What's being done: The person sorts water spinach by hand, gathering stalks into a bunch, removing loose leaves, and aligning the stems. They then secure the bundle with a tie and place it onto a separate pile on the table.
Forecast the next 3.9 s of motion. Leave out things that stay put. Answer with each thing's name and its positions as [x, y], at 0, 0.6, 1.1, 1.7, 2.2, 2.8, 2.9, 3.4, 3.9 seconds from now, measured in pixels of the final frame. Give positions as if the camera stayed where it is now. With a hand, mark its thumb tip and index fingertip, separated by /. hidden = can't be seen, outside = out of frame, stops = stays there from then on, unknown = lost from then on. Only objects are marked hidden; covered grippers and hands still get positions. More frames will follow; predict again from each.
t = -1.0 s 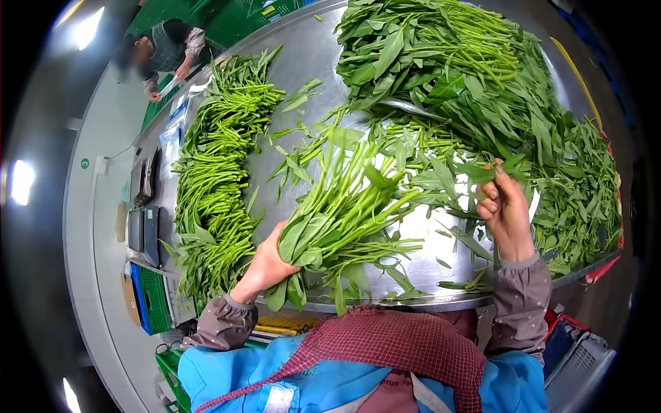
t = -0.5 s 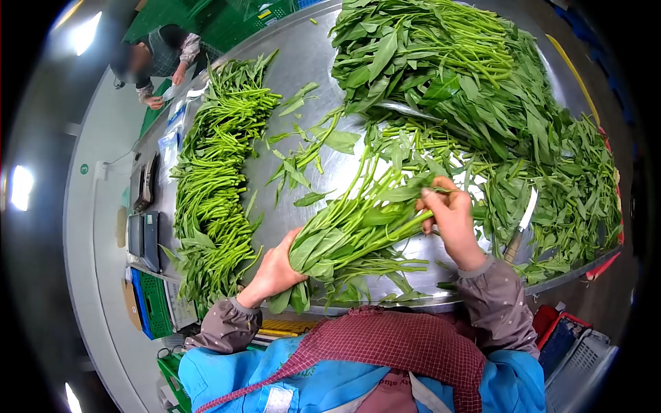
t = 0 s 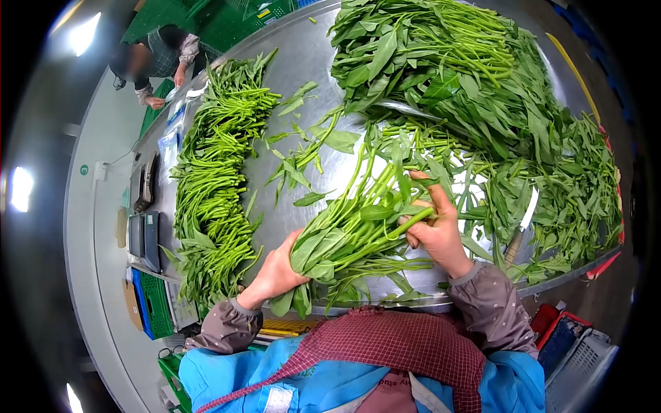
bunch of water spinach: [349, 229] [337, 229] [334, 228] [322, 218] [323, 223] [340, 237] [331, 242] hidden hidden
large water spinach leaf with stalk: hidden hidden hidden [373, 259] [486, 203] [478, 214] [477, 216] [477, 216] hidden
left hand: [315, 273]/[307, 230] [312, 277]/[310, 236] [309, 280]/[308, 240] [308, 267]/[305, 236] [303, 275]/[303, 240] [309, 290]/[312, 247] [300, 295]/[308, 261] unknown
right hand: [400, 227]/[405, 179] [510, 156]/[494, 158] [458, 160]/[454, 160] [436, 222]/[428, 191] [477, 167]/[472, 165] [419, 181]/[415, 182] [474, 149]/[466, 150] [358, 223]/[359, 221] [398, 190]/[399, 158]

